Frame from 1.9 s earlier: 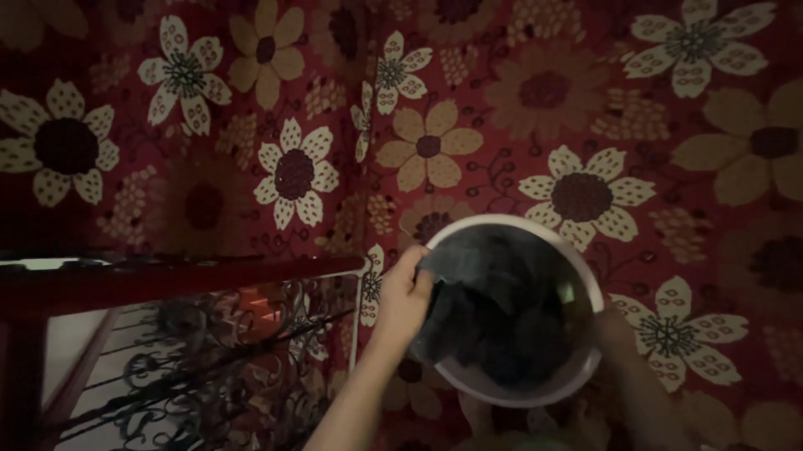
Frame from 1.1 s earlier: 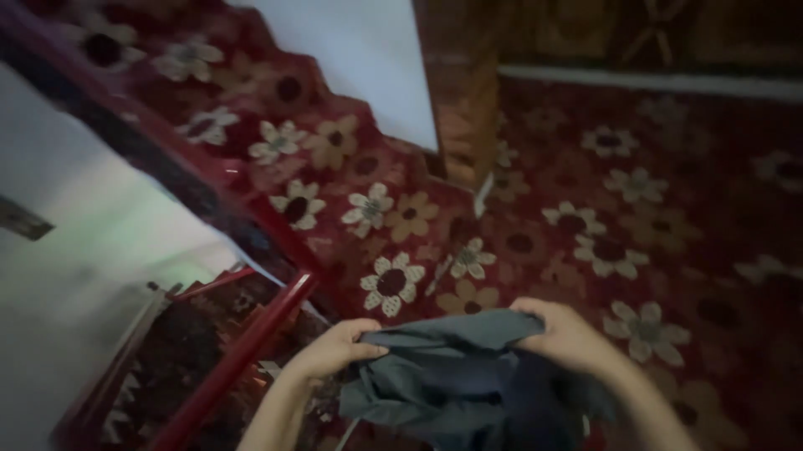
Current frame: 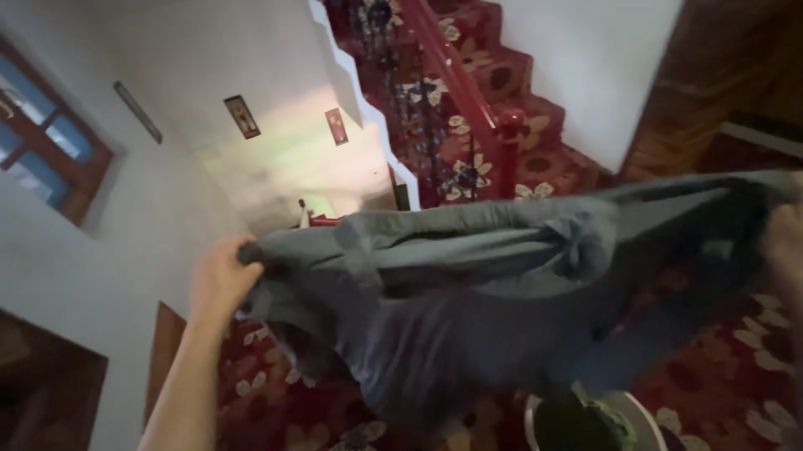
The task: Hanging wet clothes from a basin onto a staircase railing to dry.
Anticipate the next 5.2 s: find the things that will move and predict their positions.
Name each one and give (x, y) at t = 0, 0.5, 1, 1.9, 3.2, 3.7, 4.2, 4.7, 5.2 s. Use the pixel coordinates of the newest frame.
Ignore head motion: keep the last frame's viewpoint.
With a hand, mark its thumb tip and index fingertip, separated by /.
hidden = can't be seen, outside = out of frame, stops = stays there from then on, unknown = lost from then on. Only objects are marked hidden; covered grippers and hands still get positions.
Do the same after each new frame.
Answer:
gray-green shirt: (502, 288) (462, 293) (466, 359) (423, 347) (455, 311) (431, 325) stops
left hand: (269, 266)/(266, 244) (229, 331)/(232, 314) (194, 392)/(177, 376) (310, 404)/(292, 417) (338, 406)/(337, 414) (371, 443)/(362, 434) outside outside outside
right hand: (729, 220)/(723, 211) (685, 179)/(674, 175) (629, 168)/(639, 149) (508, 308)/(528, 295) (549, 256)/(554, 250) (600, 295)/(611, 278) (676, 435)/(676, 428) outside outside

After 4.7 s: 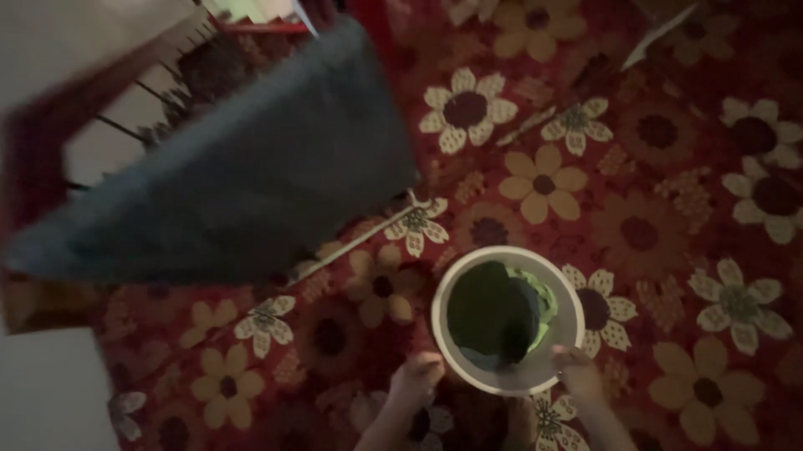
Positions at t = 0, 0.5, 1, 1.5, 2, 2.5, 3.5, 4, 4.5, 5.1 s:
blue-gray trousers: (508, 367) (508, 367) (552, 335) hidden hidden hidden hidden hidden outside outside
left hand: (439, 367)/(441, 363) (475, 353)/(480, 349) (490, 375)/(490, 367) (505, 341)/(514, 329) unknown
right hand: (565, 348)/(562, 347) (560, 312)/(551, 314) (593, 307)/(584, 318) unknown

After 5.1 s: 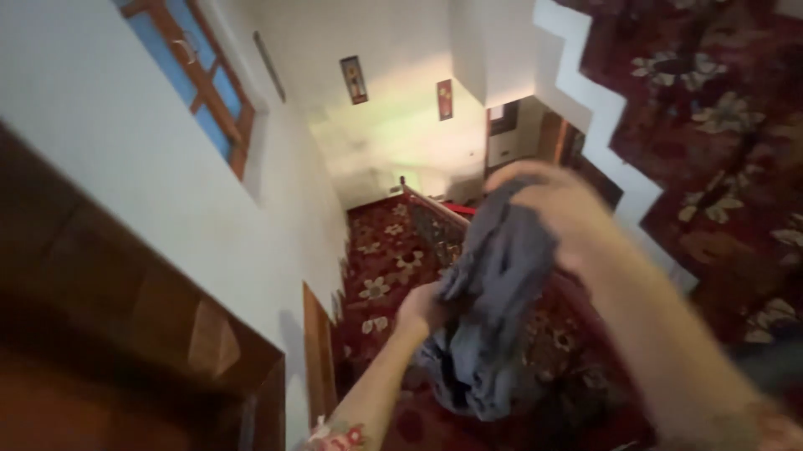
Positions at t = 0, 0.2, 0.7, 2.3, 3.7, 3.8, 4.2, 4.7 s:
blue-gray trousers: (489, 301) (507, 292) (515, 269) (625, 240) (545, 354) (544, 350) (525, 341) (508, 339)
left hand: (450, 305)/(457, 289) (416, 291)/(415, 282) (374, 232)/(377, 222) (495, 91)/(496, 84) (538, 317)/(535, 319) (539, 310)/(537, 314) (487, 312)/(489, 305) (458, 303)/(458, 291)
right hand: (504, 194)/(490, 190) (571, 178)/(565, 173) (694, 241)/(691, 223) outside outside outside (569, 396)/(599, 390) (480, 323)/(494, 305)

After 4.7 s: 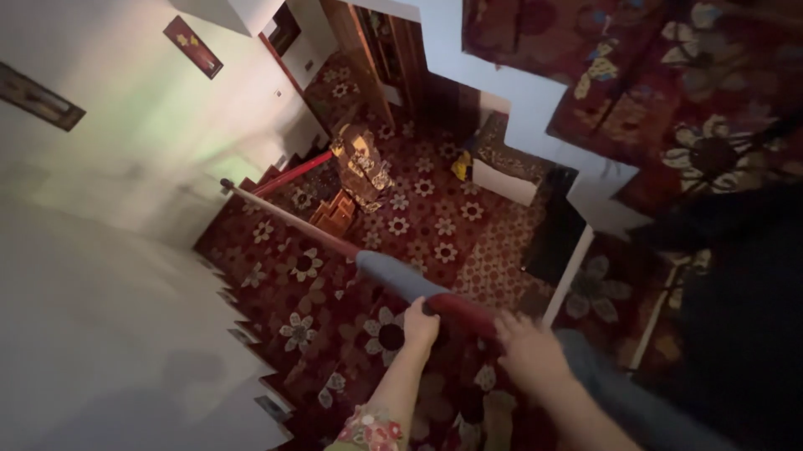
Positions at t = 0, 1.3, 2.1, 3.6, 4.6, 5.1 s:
blue-gray trousers: (552, 357) (491, 324) (659, 363) stops
left hand: (435, 317)/(421, 298) (442, 338)/(454, 306) (707, 416)/(727, 356) outside outside outside
right hand: (505, 358)/(499, 317) (532, 336)/(527, 339) outside outside outside outside

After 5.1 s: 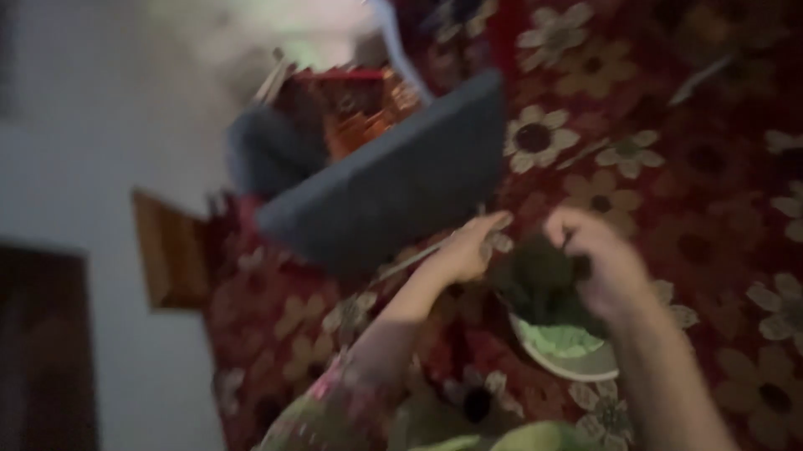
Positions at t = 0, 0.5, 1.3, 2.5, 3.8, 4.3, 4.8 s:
dark olive garment: (546, 282) (232, 285) (76, 271) (98, 173) (160, 59) (214, 59) (207, 68)
left hand: (487, 250)/(506, 209) (174, 271)/(173, 251) outside (23, 150)/(37, 149) (146, 80)/(148, 79) (146, 52)/(149, 45) (183, 40)/(189, 35)
right hand: (566, 251)/(566, 246) (164, 183)/(146, 181) (26, 214)/(33, 196) (80, 133)/(91, 102) (147, 10)/(172, 10) unknown

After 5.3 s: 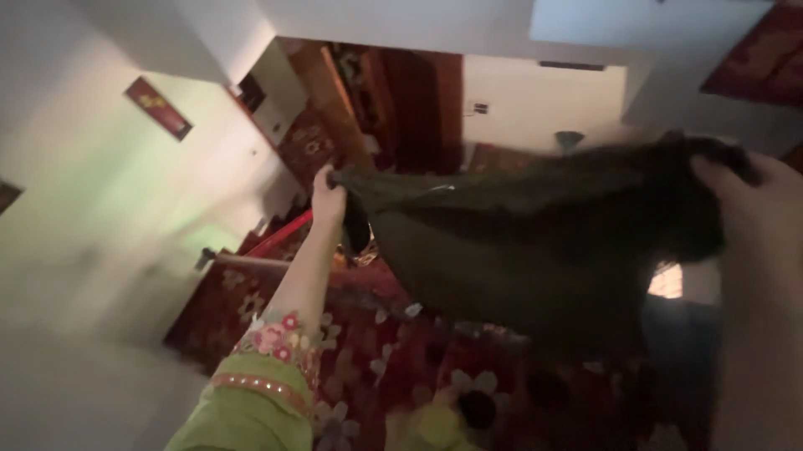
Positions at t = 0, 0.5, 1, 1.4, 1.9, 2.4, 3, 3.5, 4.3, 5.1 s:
dark olive garment: (527, 244) (528, 326) (538, 318) (533, 306) (558, 314) (582, 322) hidden hidden hidden hidden
left hand: (347, 189)/(331, 166) (442, 293)/(430, 289) (436, 304)/(435, 305) (413, 282)/(411, 280) (501, 318)/(492, 282) (772, 371)/(792, 325) outside unknown
right hand: (698, 174)/(709, 163) (608, 327)/(638, 341) (630, 330)/(637, 338) (637, 322)/(647, 311) (632, 354)/(641, 320) outside outside unknown

